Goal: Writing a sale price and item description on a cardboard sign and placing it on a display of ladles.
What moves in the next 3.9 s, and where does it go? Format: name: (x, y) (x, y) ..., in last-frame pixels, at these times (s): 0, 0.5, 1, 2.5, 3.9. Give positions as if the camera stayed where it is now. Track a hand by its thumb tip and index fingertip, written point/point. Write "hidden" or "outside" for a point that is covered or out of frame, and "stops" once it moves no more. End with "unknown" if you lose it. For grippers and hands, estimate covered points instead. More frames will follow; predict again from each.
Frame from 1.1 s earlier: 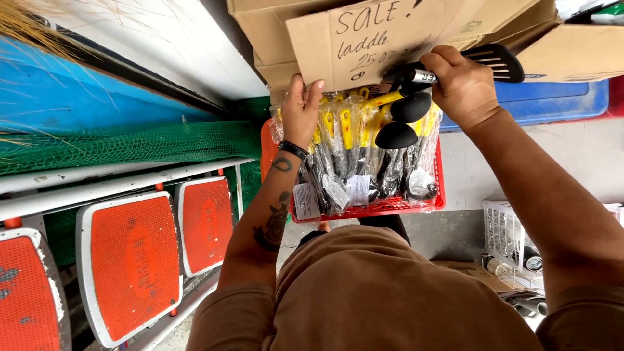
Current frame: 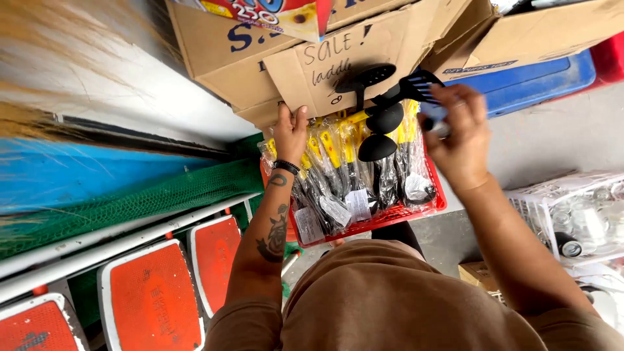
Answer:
handwritten cardboard sale sign: (336, 64) (331, 69) (285, 94) (291, 106) (284, 101)
silver and black marker: (435, 127) (451, 91) (460, 84) (454, 88) (434, 85)
black slotted spatula: (421, 86) (431, 75) (437, 74) (458, 72) (410, 74)
left hand: (302, 108)/(297, 108) (295, 115)/(297, 121) (250, 130)/(252, 134) (275, 129)/(264, 127) (272, 135)/(257, 128)
right hand: (420, 116)/(431, 89) (441, 91)/(451, 62) (448, 87)/(458, 58) (427, 81)/(430, 87) (414, 89)/(414, 88)

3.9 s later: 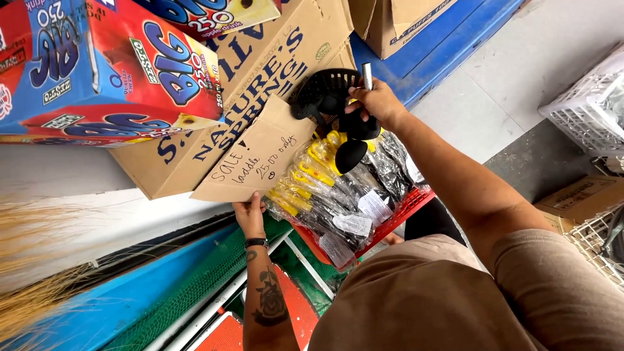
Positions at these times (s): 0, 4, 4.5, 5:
handwritten cardboard sale sign: (253, 156) (266, 150) (260, 151) (262, 154)
silver and black marker: (368, 78) hidden (538, 330) (542, 324)
left hand: (257, 191)/(244, 190) (225, 180)/(229, 161) (220, 181)/(218, 162) (256, 169)/(256, 157)
right hand: (350, 91)/(352, 90) (531, 300)/(530, 301) (519, 319)/(519, 322) (522, 313)/(524, 315)

